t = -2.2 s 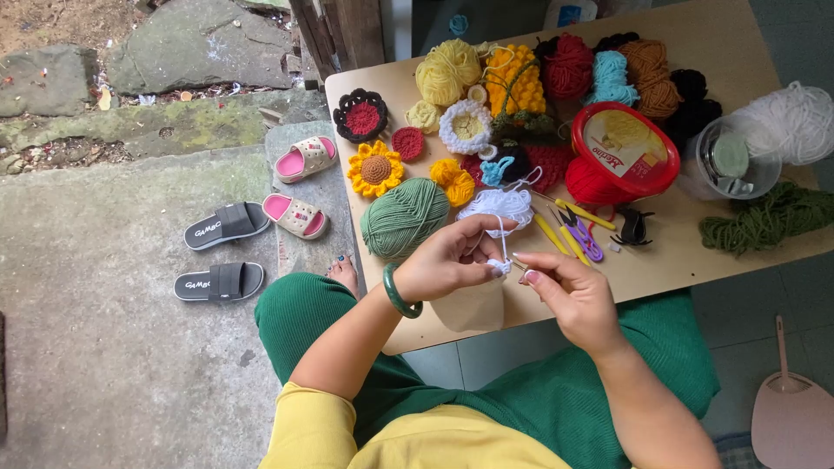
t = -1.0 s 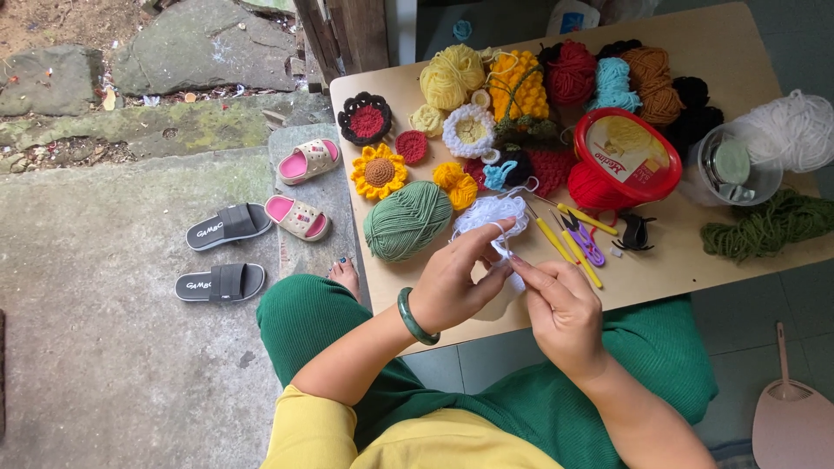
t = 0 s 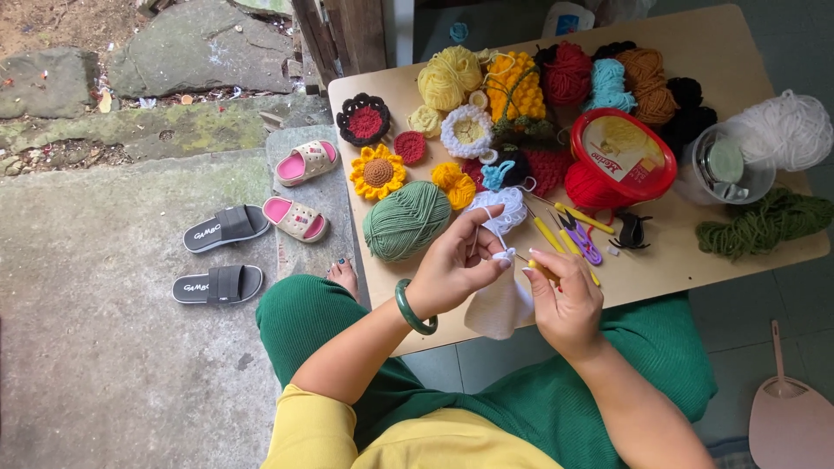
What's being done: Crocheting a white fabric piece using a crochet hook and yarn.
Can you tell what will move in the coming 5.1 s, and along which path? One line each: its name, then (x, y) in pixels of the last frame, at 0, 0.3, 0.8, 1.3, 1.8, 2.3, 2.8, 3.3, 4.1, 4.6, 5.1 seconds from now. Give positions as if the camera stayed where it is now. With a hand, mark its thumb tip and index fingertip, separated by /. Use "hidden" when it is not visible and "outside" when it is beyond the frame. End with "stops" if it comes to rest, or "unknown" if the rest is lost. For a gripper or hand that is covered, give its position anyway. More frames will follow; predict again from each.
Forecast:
yellow-handled crochet hook: (537, 267) (527, 260) (529, 272) (533, 296) (531, 266) (532, 275) (528, 283) (529, 280) (525, 277) (524, 311) (536, 304)
white crocheted fabric piece: (498, 304) (489, 294) (479, 307) (497, 291) (469, 312) (458, 318) (454, 322) (460, 324) (488, 288) (510, 310) (514, 310)
left hand: (507, 266)/(500, 205) (493, 261)/(496, 203) (501, 269)/(511, 222) (517, 272)/(515, 215) (501, 280)/(517, 222) (493, 291)/(513, 237) (488, 291)/(512, 247) (485, 289)/(514, 248) (512, 262)/(511, 252) (500, 269)/(501, 267) (509, 266)/(500, 258)
right hand: (527, 268)/(534, 253) (528, 265)/(521, 260) (530, 275)/(522, 261) (533, 268)/(522, 244) (536, 270)/(527, 258) (535, 280)/(526, 277) (538, 283)/(529, 282) (537, 284)/(527, 282) (525, 285)/(515, 265) (501, 281)/(504, 275) (512, 273)/(514, 260)

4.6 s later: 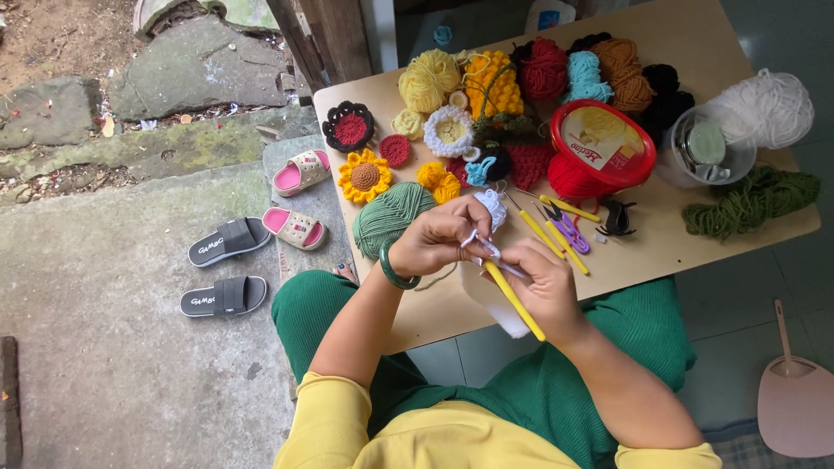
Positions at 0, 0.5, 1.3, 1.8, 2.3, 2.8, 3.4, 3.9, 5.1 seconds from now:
yellow-handled crochet hook: (512, 297) (525, 290) (538, 237) (547, 258) (550, 294) (578, 262) (590, 269) (585, 306) (569, 325)
white crocheted fabric piece: (498, 297) (503, 297) (491, 290) (476, 299) (480, 305) (480, 304) (477, 313) (473, 309) (476, 316)
small loose bundle of white yarn: (489, 206) (489, 206) (489, 206) (489, 206) (489, 206) (450, 225) (444, 234) stops
left hand: (485, 257)/(486, 255) (495, 255)/(486, 247) (491, 263)/(497, 200) (497, 274)/(497, 205) (511, 282)/(509, 222) (519, 286)/(520, 210) (505, 299)/(527, 247) (502, 294)/(523, 243) (499, 290)/(519, 222)
right hand: (489, 270)/(491, 264) (500, 262)/(501, 249) (524, 236)/(508, 229) (514, 252)/(513, 242) (507, 273)/(517, 273) (548, 258)/(551, 257) (558, 280)/(558, 274) (536, 301)/(545, 293) (538, 321)/(524, 322)

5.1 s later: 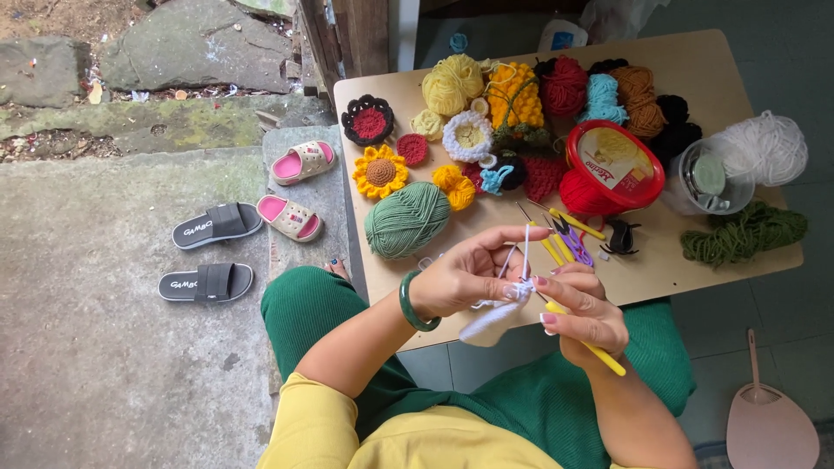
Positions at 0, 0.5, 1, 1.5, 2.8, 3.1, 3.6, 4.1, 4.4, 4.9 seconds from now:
yellow-handled crochet hook: (581, 336) (603, 332) (563, 338) (592, 333) (620, 308) (618, 316) (572, 345) (581, 340) (596, 338) (585, 333)
white crocheted fabric piece: (491, 320) (475, 319) (514, 333) (479, 325) (488, 315) (486, 314) (509, 309) (498, 334) (479, 311) (493, 313)
left hand: (517, 296)/(540, 232) (519, 295)/(547, 235) (538, 292)/(551, 227) (513, 289)/(545, 239) (511, 287)/(540, 253) (511, 286)/(539, 254) (526, 277)/(544, 232) (541, 289)/(561, 237) (522, 280)/(546, 232) (534, 287)/(553, 244)
right hand: (551, 329)/(536, 330) (569, 331)/(554, 327) (544, 306)/(524, 316) (564, 330)/(543, 332) (589, 313)/(573, 316) (578, 316)/(566, 318) (546, 322)/(537, 323) (557, 318)/(540, 332) (562, 339)/(546, 332) (558, 317)/(540, 320)

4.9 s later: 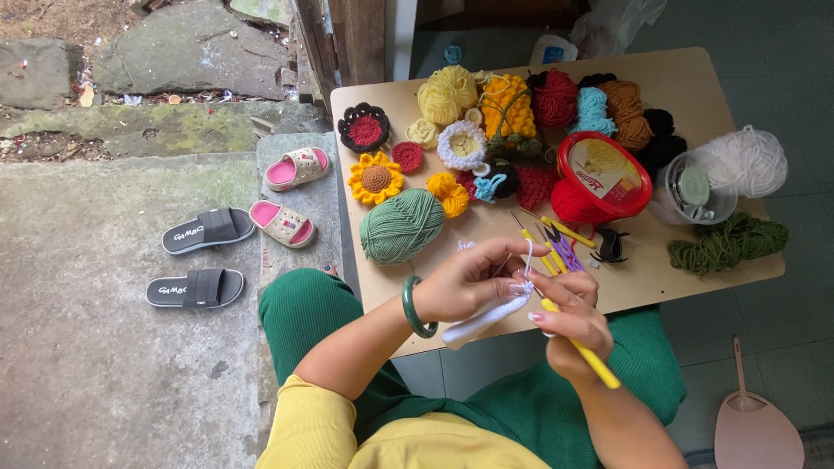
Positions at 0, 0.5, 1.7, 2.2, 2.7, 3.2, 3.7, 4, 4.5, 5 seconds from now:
yellow-handled crochet hook: (576, 339) (589, 348) (597, 320) (605, 321) (595, 337) (555, 344) (566, 347) (556, 342) (580, 338) (587, 332)
white crocheted fabric piece: (486, 319) (481, 338) (486, 325) (478, 320) (476, 315) (502, 317) (490, 337) (523, 327) (470, 321) (472, 320)
left hand: (525, 293)/(545, 251) (525, 305)/(552, 259) (511, 295)/(537, 259) (506, 290)/(523, 262) (506, 289)/(520, 265) (521, 280)/(529, 230) (526, 305)/(542, 237) (534, 306)/(532, 254) (506, 292)/(523, 230) (507, 296)/(527, 241)
right hand: (550, 323)/(532, 326) (559, 342)/(544, 344) (579, 318)/(553, 319) (571, 326)/(554, 326) (551, 334)/(541, 333) (533, 316)/(523, 319) (538, 319)/(527, 338) (542, 315)/(525, 323) (551, 341)/(533, 339) (557, 332)/(540, 332)

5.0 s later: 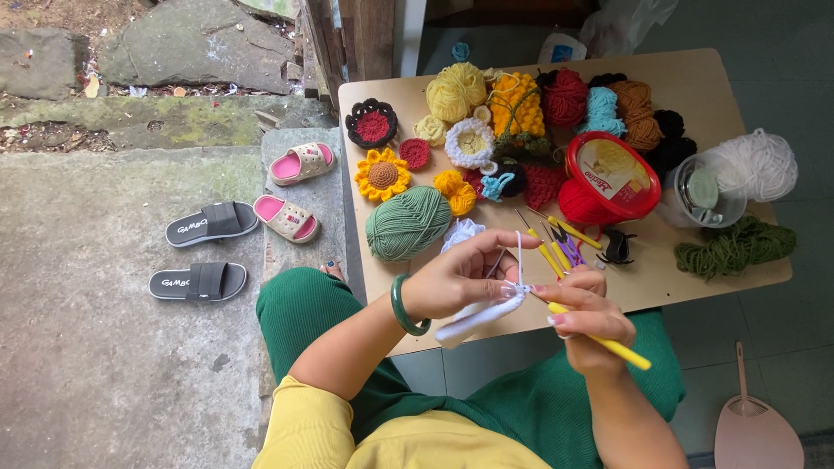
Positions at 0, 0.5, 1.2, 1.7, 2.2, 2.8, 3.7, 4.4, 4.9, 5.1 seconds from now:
yellow-handled crochet hook: (594, 334) (569, 352) (609, 331) (599, 314) (595, 328) (570, 347) (562, 345) (568, 344) (598, 340) (615, 329)
white crocheted fabric piece: (478, 319) (495, 353) (459, 319) (489, 315) (483, 311) (484, 309) (491, 322) (510, 341) (469, 322) (474, 321)
left hand: (514, 295)/(534, 240) (531, 311)/(557, 265) (499, 298)/(529, 266) (507, 287)/(532, 246) (502, 283)/(518, 259) (506, 276)/(517, 253) (513, 283)/(533, 250) (541, 300)/(542, 231) (509, 298)/(533, 243) (514, 300)/(538, 249)
right hand: (563, 333)/(546, 332) (534, 323)/(526, 338) (585, 338)/(562, 341) (571, 307)/(550, 318) (551, 320)/(542, 328) (534, 327)/(524, 326) (528, 324)/(525, 321) (543, 308)/(537, 326) (568, 345)/(548, 331) (589, 342)/(568, 328)

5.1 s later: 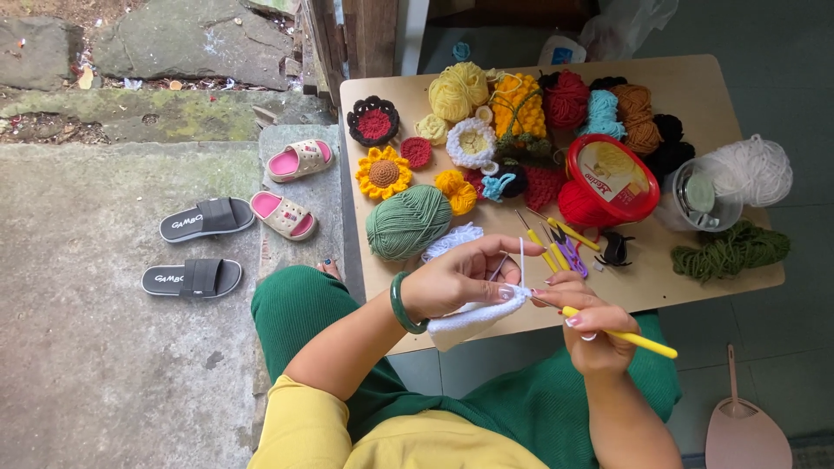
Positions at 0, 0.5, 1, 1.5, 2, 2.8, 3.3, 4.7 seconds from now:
yellow-handled crochet hook: (614, 330) (557, 353) (592, 333) (606, 329) (618, 321) (605, 306) (573, 336) (562, 347)
white crocheted fabric piece: (473, 320) (502, 347) (466, 318) (457, 321) (464, 320) (476, 320) (479, 310) (482, 333)
left hand: (513, 300)/(538, 249) (538, 311)/(555, 248) (506, 294)/(524, 238) (497, 299)/(521, 258) (504, 298)/(528, 260) (506, 292)/(520, 256) (506, 282)/(512, 253) (521, 308)/(522, 220)
right hand: (588, 341)/(567, 328) (539, 321)/(523, 332) (561, 334)/(546, 333) (574, 338)/(557, 338) (591, 333)/(572, 331) (575, 314)/(557, 316) (533, 325)/(528, 323) (530, 318)/(527, 337)

